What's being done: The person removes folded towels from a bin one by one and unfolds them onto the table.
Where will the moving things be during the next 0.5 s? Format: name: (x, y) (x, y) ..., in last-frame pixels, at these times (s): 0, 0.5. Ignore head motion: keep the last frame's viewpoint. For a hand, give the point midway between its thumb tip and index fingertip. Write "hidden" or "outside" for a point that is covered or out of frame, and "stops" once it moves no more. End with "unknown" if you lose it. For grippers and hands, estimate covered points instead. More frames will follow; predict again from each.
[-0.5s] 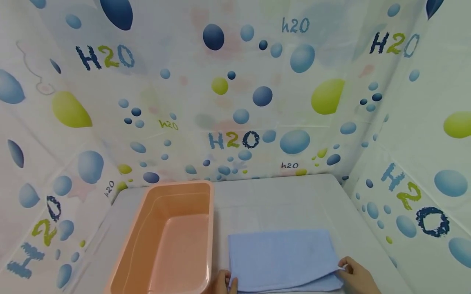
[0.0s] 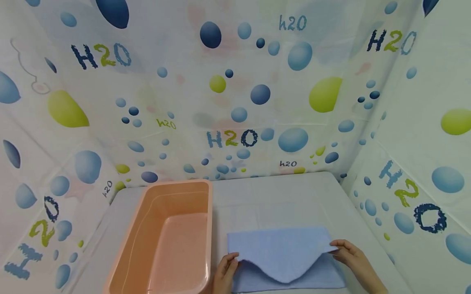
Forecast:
left hand: (232, 257) (233, 227)
right hand: (327, 246) (323, 214)

